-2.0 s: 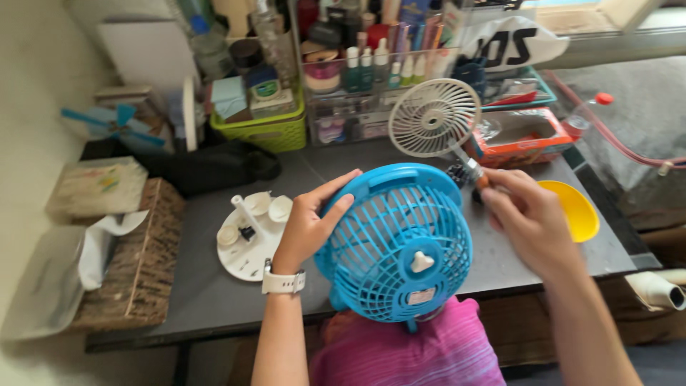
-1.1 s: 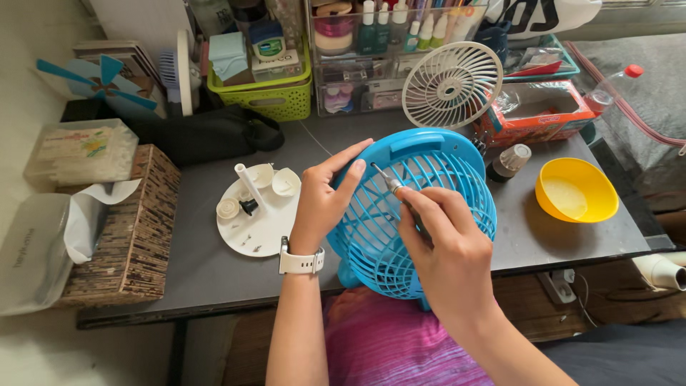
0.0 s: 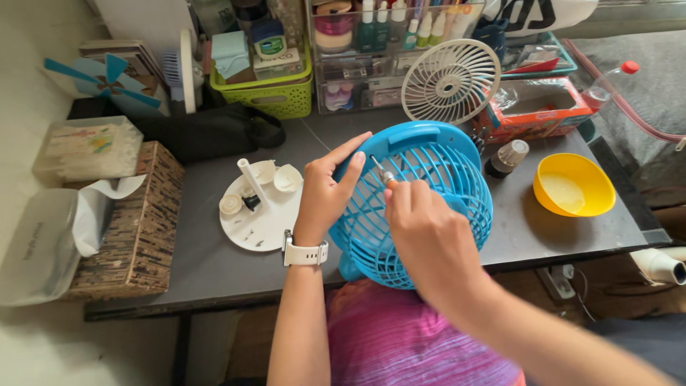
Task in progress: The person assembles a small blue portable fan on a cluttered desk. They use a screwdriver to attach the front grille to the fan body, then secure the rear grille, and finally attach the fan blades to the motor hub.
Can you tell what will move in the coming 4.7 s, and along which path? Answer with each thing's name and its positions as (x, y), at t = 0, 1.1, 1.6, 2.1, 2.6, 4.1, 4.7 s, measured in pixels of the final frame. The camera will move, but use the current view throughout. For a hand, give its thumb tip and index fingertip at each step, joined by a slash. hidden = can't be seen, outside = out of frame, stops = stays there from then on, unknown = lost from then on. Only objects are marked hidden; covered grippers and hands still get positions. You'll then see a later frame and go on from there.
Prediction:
orange and black screwdriver: (390, 182) (389, 183) (391, 180) (395, 175) (393, 193) (398, 179) (404, 178)
right hand: (388, 199)/(401, 202) (401, 200)/(402, 203) (395, 197)/(409, 204) (391, 197)/(413, 175) (399, 231)/(385, 215) (420, 219)/(396, 187) (422, 209)/(416, 186)

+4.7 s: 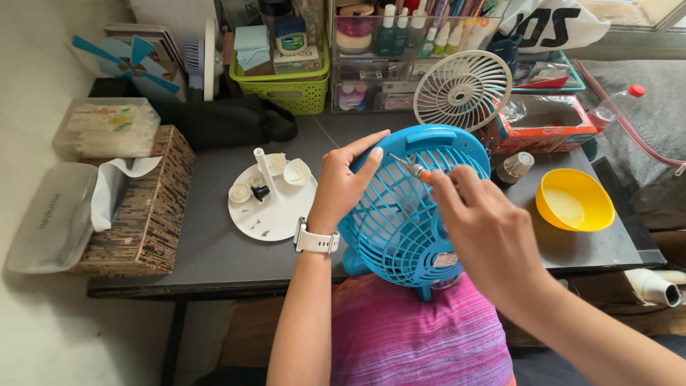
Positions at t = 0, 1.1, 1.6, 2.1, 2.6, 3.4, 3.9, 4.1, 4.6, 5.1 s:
blue fan body with domed rear grille: (414, 208) (415, 209) (414, 208) (414, 208) (415, 207) (419, 207) (419, 206) (439, 185) (469, 142) (418, 184)
orange and black screwdriver: (424, 176) (425, 179) (422, 171) (430, 172) (418, 185) (554, 128) (504, 171) (538, 161) (553, 74) (375, 177)
left hand: (381, 151)/(386, 133) (382, 151)/(385, 133) (380, 151)/(385, 132) (380, 150)/(385, 133) (382, 150)/(385, 132) (390, 154)/(383, 133) (394, 150)/(389, 130) (397, 124)/(395, 107) (395, 110)/(392, 106) (326, 116)/(370, 127)
right hand: (440, 207)/(436, 184) (446, 199)/(427, 182) (449, 204)/(427, 175) (463, 196)/(451, 170) (449, 208)/(442, 181) (566, 134)/(548, 161) (489, 185)/(488, 179) (523, 163)/(522, 163) (513, 98)/(526, 86) (387, 188)/(395, 176)

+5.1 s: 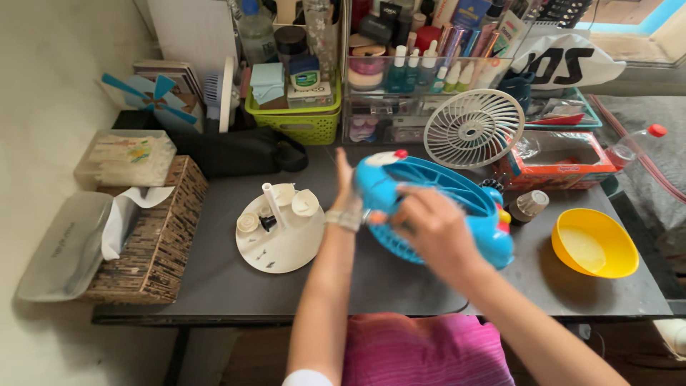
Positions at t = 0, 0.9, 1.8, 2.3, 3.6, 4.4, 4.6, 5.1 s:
blue fan body with domed rear grille: (429, 223) (428, 242) (412, 244) (431, 236) (437, 238) (404, 219) stops
blue front grille with cartoon face: (431, 202) (427, 228) (445, 198) (636, 262) outside hidden hidden hidden
orange and black screwdriver: (384, 219) (375, 284) (437, 271) outside outside (404, 223) (399, 228) (396, 233)
left hand: (340, 149)/(382, 161) (332, 201)/(365, 186) (333, 205)/(361, 192) (355, 203)/(367, 196) (352, 218)/(359, 218) (359, 267)/(370, 260) stops
right hand: (395, 230)/(404, 220) (384, 295)/(397, 274) (418, 267)/(444, 262) outside outside (408, 221)/(415, 206) (404, 229)/(409, 212) (396, 235)/(402, 215)

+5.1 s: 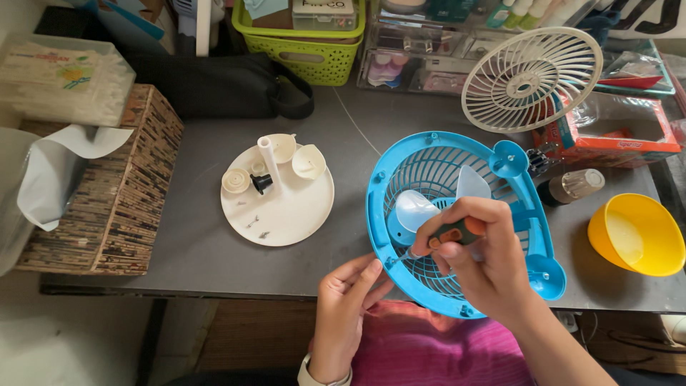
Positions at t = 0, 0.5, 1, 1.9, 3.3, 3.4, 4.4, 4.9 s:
blue fan body with domed rear grille: (457, 223) (454, 222) (453, 228) (449, 229) (456, 239) (457, 242) (460, 245) (480, 246)
orange and black screwdriver: (442, 240) (478, 233) (477, 148) (481, 195) (446, 315) (452, 327) (473, 238) (552, 256)
left hand: (373, 264)/(387, 254) (380, 269)/(385, 254) (339, 210)/(350, 204) (359, 212)/(373, 210) (356, 237)/(367, 234) (354, 237)/(370, 231) (360, 238)/(367, 231) (360, 237)/(387, 220)
right hand: (440, 244)/(452, 214) (480, 236)/(494, 201) (482, 130)/(476, 130) (448, 192)/(466, 188) (419, 314)/(418, 287) (423, 324)/(423, 298) (437, 259)/(444, 224) (522, 322)/(517, 296)

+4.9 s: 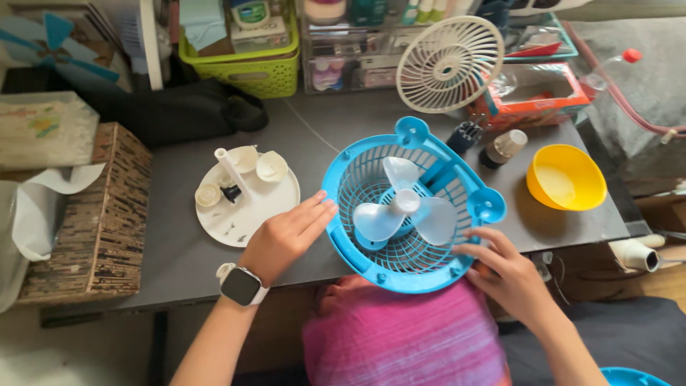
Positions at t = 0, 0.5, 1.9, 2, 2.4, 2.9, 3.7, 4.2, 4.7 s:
blue fan body with domed rear grille: (405, 212) (453, 227) (387, 203) (388, 200) (395, 194) stops
orange and black screwdriver: (467, 210) (537, 213) (402, 109) (396, 104) (494, 183) (421, 212) (419, 220) (402, 220) (404, 218)
left hand: (315, 225)/(334, 207) (335, 258)/(339, 238) (335, 244)/(343, 244) (339, 243)/(348, 245) (358, 245)/(366, 248) (359, 244)/(365, 247) (359, 242)/(365, 244) (357, 243)/(362, 243) (358, 242)/(366, 239)
right hand: (472, 276)/(462, 254) (513, 234)/(507, 212) (371, 134)/(368, 134) (383, 121)/(374, 109) (480, 183)/(482, 178) (427, 226)/(417, 213) (429, 234)/(417, 211) (431, 238)/(414, 212) (439, 236)/(413, 221)

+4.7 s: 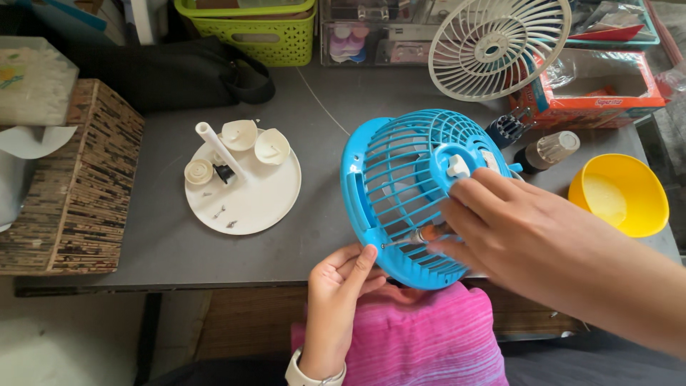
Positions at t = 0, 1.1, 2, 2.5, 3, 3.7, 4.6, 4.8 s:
blue fan body with domed rear grille: (424, 197) (423, 200) (474, 175) (463, 178) (458, 186) (439, 206) stops
orange and black screwdriver: (432, 232) (439, 227) (490, 277) (480, 274) (467, 271) (441, 301) (415, 138) (412, 141)
left hand: (370, 251)/(380, 245) (368, 251)/(383, 246) (405, 213)/(415, 216) (337, 241)/(338, 240) (231, 235)/(228, 231) (357, 210)/(366, 194) (350, 196)/(365, 189) (350, 196)/(364, 189)
right hand: (474, 260)/(443, 237) (479, 247)/(461, 212) (447, 263)/(482, 271) (436, 266)/(463, 265) (428, 268)/(452, 263) (427, 304)/(446, 296) (416, 155)/(401, 143) (417, 157)/(398, 143)

